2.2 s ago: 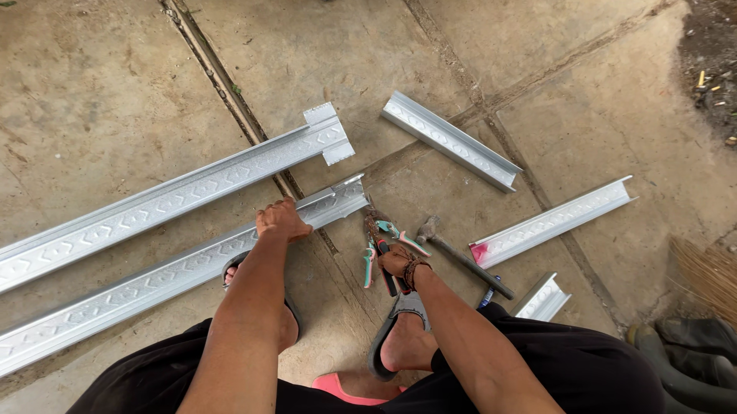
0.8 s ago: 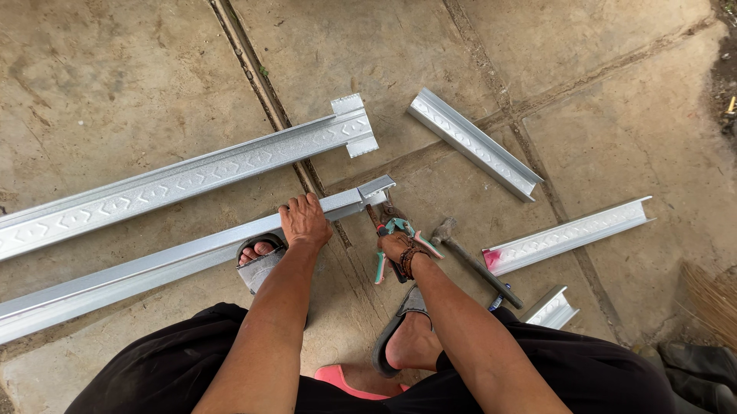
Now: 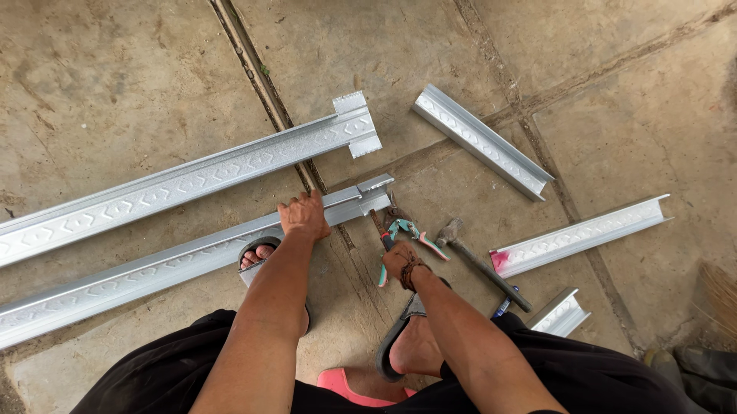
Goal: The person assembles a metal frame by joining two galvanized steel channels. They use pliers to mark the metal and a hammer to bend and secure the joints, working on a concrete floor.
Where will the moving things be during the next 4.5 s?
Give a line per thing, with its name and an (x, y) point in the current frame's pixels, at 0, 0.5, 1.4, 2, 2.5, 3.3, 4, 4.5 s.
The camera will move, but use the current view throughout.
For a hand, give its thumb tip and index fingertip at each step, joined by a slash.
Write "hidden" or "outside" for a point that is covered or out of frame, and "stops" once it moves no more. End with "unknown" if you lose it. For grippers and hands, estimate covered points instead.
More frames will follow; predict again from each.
long galvanized steel channel: (190, 261) (190, 257) (208, 255) (205, 246) (198, 252) (198, 238) (196, 248) (199, 254)
pliers with red and black handles: (387, 241) (389, 235) (393, 234) (392, 237) (392, 235) (391, 234) (404, 255) (399, 222)
left hand: (321, 231)/(312, 199) (319, 223)/(309, 194) (331, 218)/(330, 187) (324, 224)/(322, 190) (325, 217)/(324, 180) (317, 208)/(318, 178) (339, 222)/(326, 182) (330, 208)/(329, 184)
right hand: (384, 255)/(391, 260) (381, 251)/(389, 255) (384, 250)/(390, 260) (387, 257)/(389, 248) (388, 254)/(393, 251) (386, 254)/(388, 245) (410, 277)/(413, 275) (393, 243)/(399, 239)

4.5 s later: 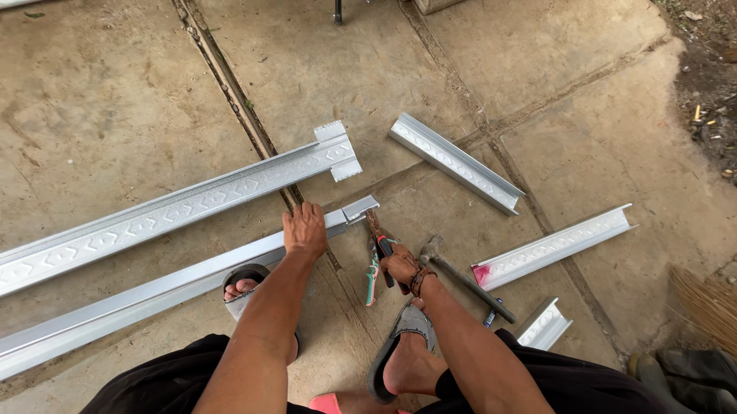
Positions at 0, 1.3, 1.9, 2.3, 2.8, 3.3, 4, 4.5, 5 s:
long galvanized steel channel: (184, 284) (184, 298) (200, 293) (214, 291) (188, 296) (177, 279) (162, 287) (158, 296) (157, 312)
pliers with red and black handles: (382, 244) (390, 257) (393, 269) (399, 257) (412, 287) (462, 248) (461, 287) (460, 313) (460, 313)
teal and pink tin snips: (379, 251) (379, 251) (379, 251) (379, 251) (379, 251) (379, 251) (379, 251) (448, 255) (494, 241)
left hand: (315, 234)/(313, 210) (338, 262)/(309, 226) (329, 259)/(308, 231) (332, 253)/(313, 232) (317, 255)/(311, 219) (299, 231)/(297, 224) (307, 241)/(288, 211) (303, 256)/(294, 218) (299, 263)/(293, 230)
right hand: (378, 264)/(384, 261) (387, 276)/(384, 265) (390, 282)/(389, 276) (399, 280)/(404, 279) (422, 293)/(431, 304) (469, 268)/(460, 244) (407, 265)/(412, 262) (470, 284)/(473, 278) (476, 272)/(486, 265)

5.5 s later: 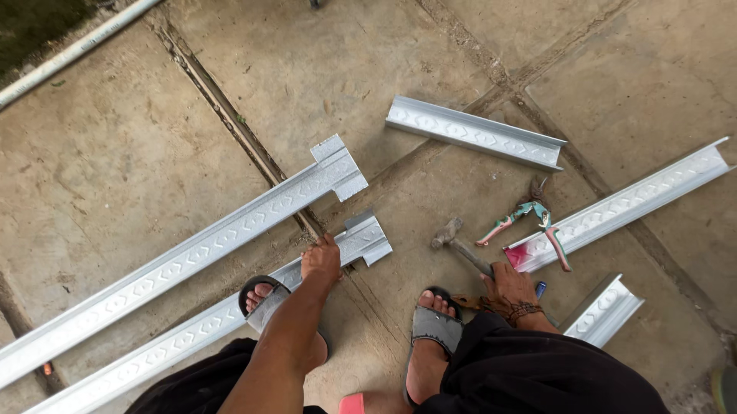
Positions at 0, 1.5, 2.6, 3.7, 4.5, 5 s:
long galvanized steel channel: (207, 327) (190, 336) (202, 330) (196, 329) (169, 349) (164, 348)
hammer with grey handle: (478, 261) (400, 241) (406, 248) (406, 252) (391, 251) (377, 277)
left hand: (341, 276)/(323, 236) (346, 275)/(321, 242) (347, 274)/(322, 239) (340, 268)/(318, 231) (342, 254)/(326, 243) (337, 259)/(327, 231)
right hand: (482, 274)/(494, 269) (405, 250)/(421, 254) (417, 260)/(437, 269) (411, 261)/(434, 268) (387, 245)/(408, 258) (379, 276)/(397, 295)

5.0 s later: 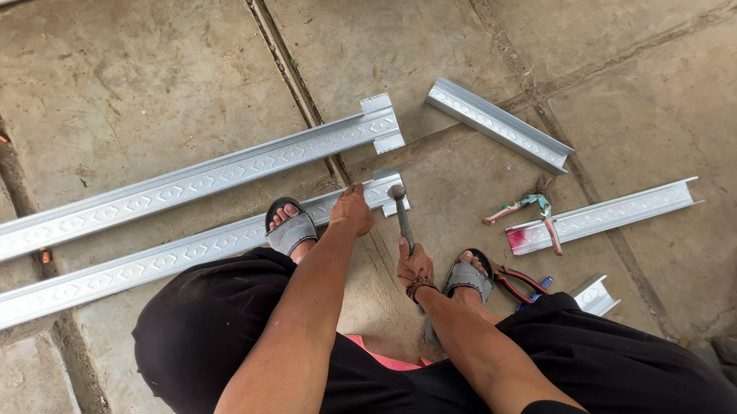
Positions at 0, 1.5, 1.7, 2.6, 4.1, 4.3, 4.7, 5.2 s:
long galvanized steel channel: (184, 254) (219, 242) (219, 242) (220, 243) (222, 241) (226, 240) (239, 235) (232, 237)
hammer with grey handle: (404, 225) (401, 231) (408, 225) (416, 229) (406, 236) (423, 216) (458, 198) (453, 208)
left hand: (362, 210)/(356, 184) (339, 230)/(336, 182) (339, 230)/(337, 183) (341, 228)/(337, 183) (338, 228)/(337, 183) (343, 222)/(337, 182) (340, 218)/(333, 189) (337, 204)/(332, 182)
right hand: (401, 230)/(409, 254) (399, 248)/(409, 269) (406, 238)/(412, 263) (413, 246)/(419, 267) (404, 251)/(413, 271) (419, 235)/(421, 253) (451, 215)/(458, 217) (502, 297)/(510, 275)

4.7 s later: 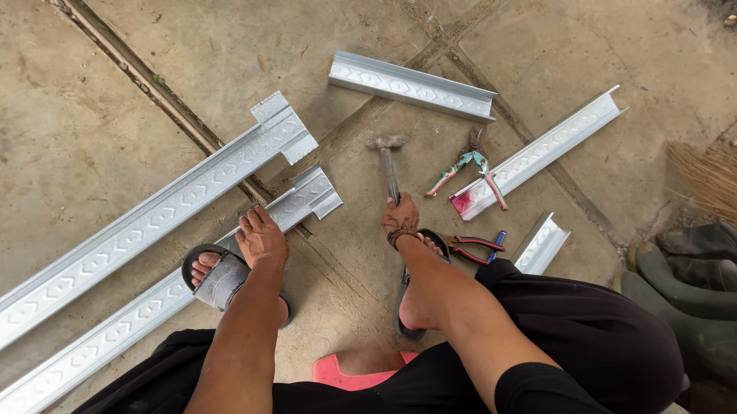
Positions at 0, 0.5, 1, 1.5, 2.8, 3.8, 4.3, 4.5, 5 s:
long galvanized steel channel: (161, 299) (154, 303) (152, 307) (145, 313) (138, 314) (144, 309) (140, 309) (127, 316) (142, 315)
pliers with red and black handles: (472, 246) (466, 243) (442, 196) (336, 230) (296, 242) stops
hammer with grey handle: (390, 178) (388, 190) (388, 190) (388, 190) (388, 190) (382, 189) (381, 204) (375, 204) (365, 216)
left hand: (274, 237)/(255, 208) (266, 222)/(252, 200) (277, 232)/(258, 202) (280, 234)/(260, 204) (272, 234)/(255, 207) (271, 232)/(256, 207) (275, 238)/(253, 208) (269, 236)/(251, 207) (273, 241)/(258, 217)
right hand: (390, 196)/(398, 195) (462, 260)/(465, 234) (443, 217)/(452, 195) (327, 240)/(357, 235) (304, 241)/(321, 252) (378, 221)/(382, 215) (403, 219)/(407, 214) (398, 219)/(402, 214) (391, 226)/(395, 220)

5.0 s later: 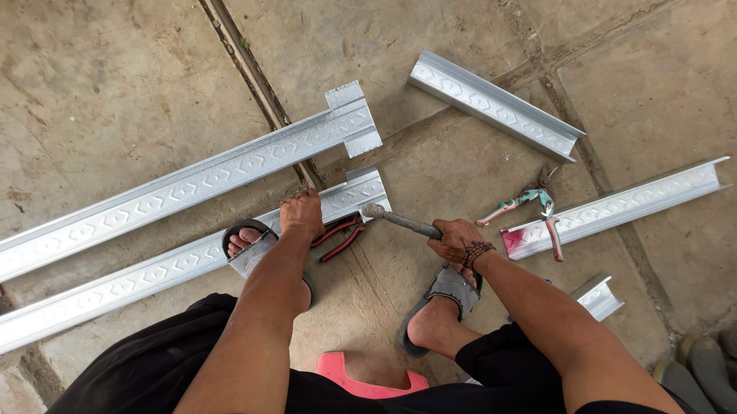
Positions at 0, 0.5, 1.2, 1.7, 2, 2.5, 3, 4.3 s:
hammer with grey handle: (412, 224) (415, 224) (417, 235) (420, 215) (439, 198) (449, 197) stops
left hand: (316, 224)/(308, 197) (315, 225)/(305, 196) (315, 223)/(306, 194) (315, 222)/(307, 192) (316, 221)/(313, 190) (330, 225)/(318, 187) (339, 221)/(317, 183) (319, 207)/(311, 177)
right hand: (435, 240)/(440, 236) (436, 240)/(441, 233) (436, 241)/(437, 239) (441, 232)/(446, 230) (455, 221)/(463, 221) (457, 224)/(470, 223) (449, 223)/(464, 220) (447, 223)/(464, 223)

